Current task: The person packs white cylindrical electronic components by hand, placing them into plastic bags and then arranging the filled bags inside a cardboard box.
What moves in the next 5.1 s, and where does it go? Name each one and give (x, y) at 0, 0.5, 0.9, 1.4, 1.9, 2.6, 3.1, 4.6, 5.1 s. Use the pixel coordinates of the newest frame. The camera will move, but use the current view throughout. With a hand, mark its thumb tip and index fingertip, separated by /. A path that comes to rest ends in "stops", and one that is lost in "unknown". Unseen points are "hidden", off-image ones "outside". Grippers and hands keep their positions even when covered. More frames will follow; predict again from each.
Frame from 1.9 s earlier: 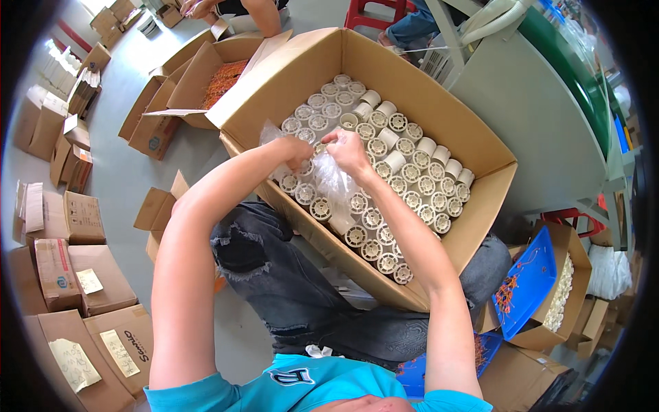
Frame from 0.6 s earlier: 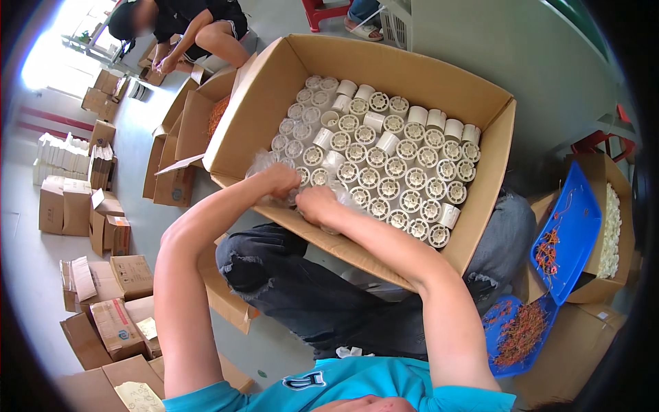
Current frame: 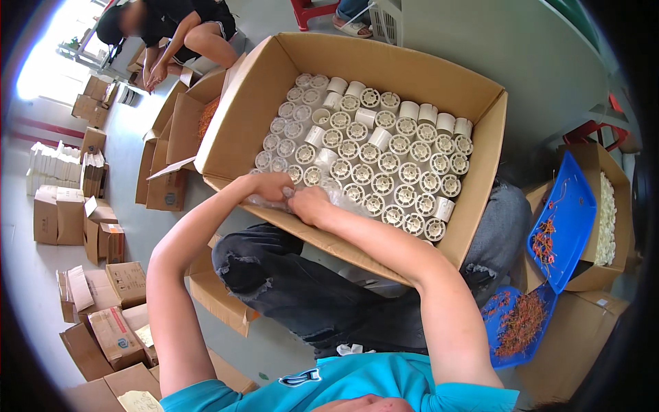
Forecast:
large bunch of clear plastic bags: (338, 201) (323, 218) (350, 176) (354, 183) (361, 173) (357, 184) (373, 169) (322, 159) (315, 167)
small bunch of clear plastic bags: (266, 194) (263, 180) (252, 181) (252, 169) (263, 183) (280, 183) (280, 191) (252, 176) (252, 186)
white cylindrical component: hidden hidden (289, 172) (311, 167) (308, 171) (305, 166) (305, 166) hidden hidden
left hand: (284, 201)/(291, 194) (274, 168)/(277, 165) (264, 185)/(273, 177) (276, 170)/(284, 156) (287, 193)/(285, 183) (299, 209)/(301, 199) (295, 208)/(300, 199) (265, 200)/(269, 189) (262, 198)/(264, 192)
right hand: (301, 209)/(301, 207) (294, 207)/(295, 199) (328, 155)/(318, 152) (337, 167)/(337, 161) (336, 159)/(329, 148) (330, 184)/(327, 173) (340, 161)/(339, 158) (287, 165)/(284, 163) (279, 174)/(276, 170)

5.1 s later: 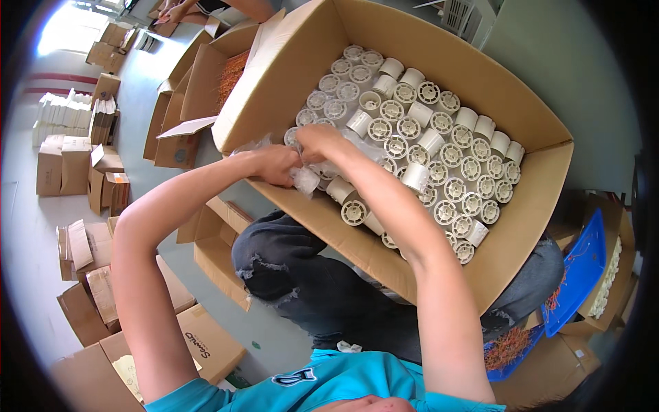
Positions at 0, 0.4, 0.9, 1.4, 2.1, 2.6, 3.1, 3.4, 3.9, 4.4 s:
large bunch of clear plastic bags: (352, 154) (346, 161) (353, 153) (363, 151) (347, 159) (342, 166) (350, 147) (365, 137) (360, 140) (366, 137)
small bunch of clear plastic bags: (278, 165) (274, 155) (273, 163) (280, 158) (294, 150) (294, 155) (278, 155) (289, 155) (300, 147) (292, 154)
left hand: (288, 181)/(291, 173) (291, 180)/(299, 170) (296, 182)/(295, 171) (295, 175)/(299, 169) (312, 180)/(312, 169) (312, 191)/(312, 179) (288, 149)/(293, 139) (290, 166)/(291, 157) (290, 160)/(296, 152) (297, 167)/(302, 160)
right hand: (311, 156)/(308, 150) (317, 146)/(314, 142) (316, 154)/(312, 149) (317, 153)/(316, 147) (324, 144)/(316, 134) (315, 142)/(305, 133) (334, 122)/(328, 119) (354, 107)/(353, 98) (334, 128)/(335, 122) (337, 131)/(334, 126)

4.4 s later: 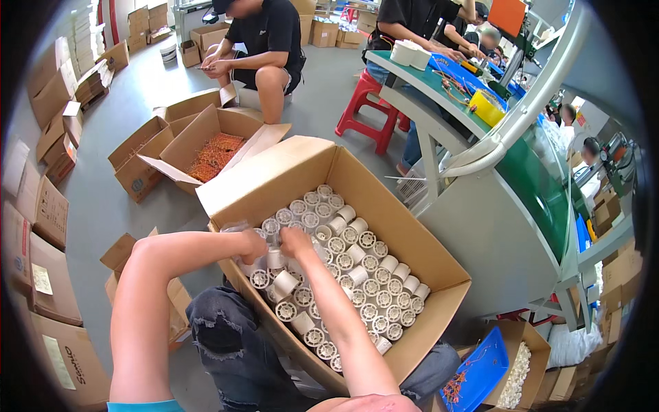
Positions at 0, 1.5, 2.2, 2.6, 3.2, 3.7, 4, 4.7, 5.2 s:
large bunch of clear plastic bags: (307, 257) (295, 258) (311, 243) (299, 249) (306, 251) (306, 239) (308, 233) (309, 251) (341, 230)
small bunch of clear plastic bags: (245, 247) (252, 243) (233, 223) (232, 225) (248, 225) (252, 225) (251, 225) (243, 221) (254, 219)
left hand: (245, 259)/(250, 255) (254, 254)/(255, 251) (255, 237)/(258, 233) (248, 246)/(252, 242) (256, 243)/(261, 236) (256, 241)/(258, 238) (258, 245)/(262, 241) (264, 240)/(263, 234) (270, 231)/(273, 227)
right hand: (287, 244)/(285, 239) (283, 243)/(283, 237) (316, 221)/(316, 213) (295, 233)/(299, 227) (299, 230)/(300, 223) (304, 219)/(307, 213) (310, 214)/(310, 202) (292, 232)/(287, 220) (345, 212)/(340, 207)

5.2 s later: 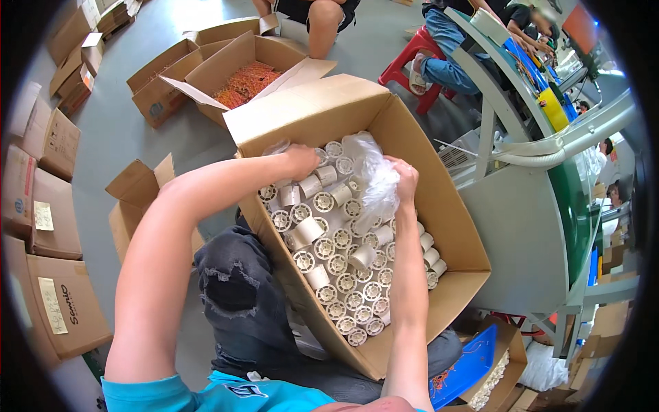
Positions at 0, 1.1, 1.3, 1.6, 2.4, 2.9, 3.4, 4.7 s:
large bunch of clear plastic bags: (376, 185) (359, 184) (382, 187) (386, 209) (376, 205) (366, 190) (371, 180) (379, 178)
small bunch of clear plastic bags: (283, 157) (300, 167) (297, 161) (297, 157) (304, 148) (305, 155) (302, 156) (299, 159)
left hand: (299, 172)/(302, 168) (304, 175)/(306, 173) (305, 175)/(305, 172) (312, 181)/(312, 176) (331, 159)/(331, 155) (329, 172)/(328, 168) (324, 172)/(331, 162) (318, 169)/(319, 170)
right hand: (385, 167)/(380, 161) (365, 160)/(367, 150) (394, 165)/(387, 160) (394, 177)/(393, 181) (381, 182)/(376, 170) (357, 164)/(368, 158) (376, 154)/(380, 151) (375, 156)/(381, 151)

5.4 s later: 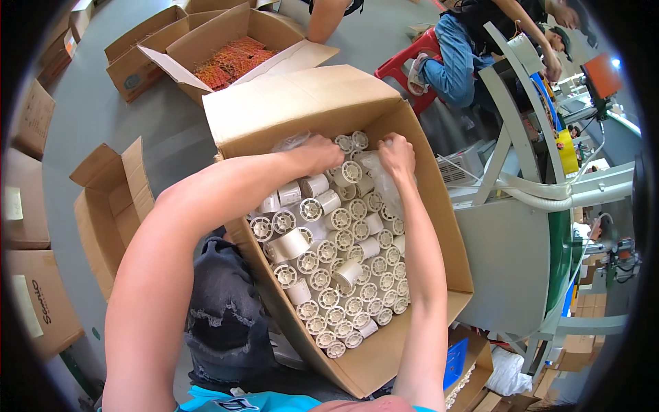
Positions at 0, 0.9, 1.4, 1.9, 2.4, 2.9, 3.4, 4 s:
large bunch of clear plastic bags: (382, 180) (380, 147) (362, 176) (370, 178) (372, 178) (399, 165) (433, 292) (401, 283)
small bunch of clear plastic bags: (297, 145) (301, 153) (302, 152) (317, 145) (321, 143) (333, 139) (465, 249) (433, 249)
left hand: (324, 162)/(324, 164) (326, 158)/(327, 153) (323, 162)/(323, 158) (338, 160)/(340, 162) (349, 157)/(348, 158) (358, 153)/(356, 150) (472, 248)/(461, 243) (425, 254)/(426, 241)
right hand: (389, 144)/(390, 138) (397, 124)/(401, 125) (345, 150)/(348, 142) (358, 145)/(359, 143) (377, 139)/(375, 129) (413, 137)/(410, 121) (472, 269)/(461, 267) (430, 266)/(425, 255)

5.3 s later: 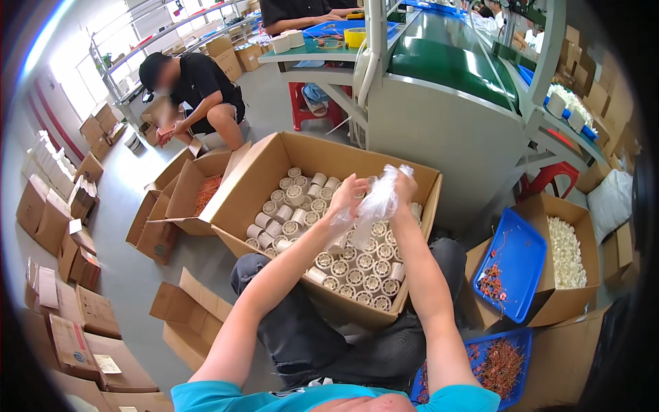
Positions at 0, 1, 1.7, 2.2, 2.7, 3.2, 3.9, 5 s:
large bunch of clear plastic bags: (379, 201) (377, 187) (354, 203) (376, 195) (355, 216) (342, 227) (340, 218) (373, 193)
single clear plastic bag: hidden hidden hidden (330, 235) (310, 203) (313, 204) (309, 192) (322, 162)
left hand: (346, 174)/(359, 179) (369, 189)/(375, 189) (351, 186)/(358, 194) (362, 196)/(370, 185) (296, 163)/(300, 164) (300, 172)/(303, 171) (294, 171)/(302, 171) (319, 166)/(320, 166)
right hand: (384, 166)/(386, 172) (376, 167)/(378, 170) (348, 194)/(352, 182) (376, 175)/(377, 179) (337, 200)/(341, 187) (328, 218)/(327, 207) (335, 204)/(335, 201) (370, 170)/(371, 167)

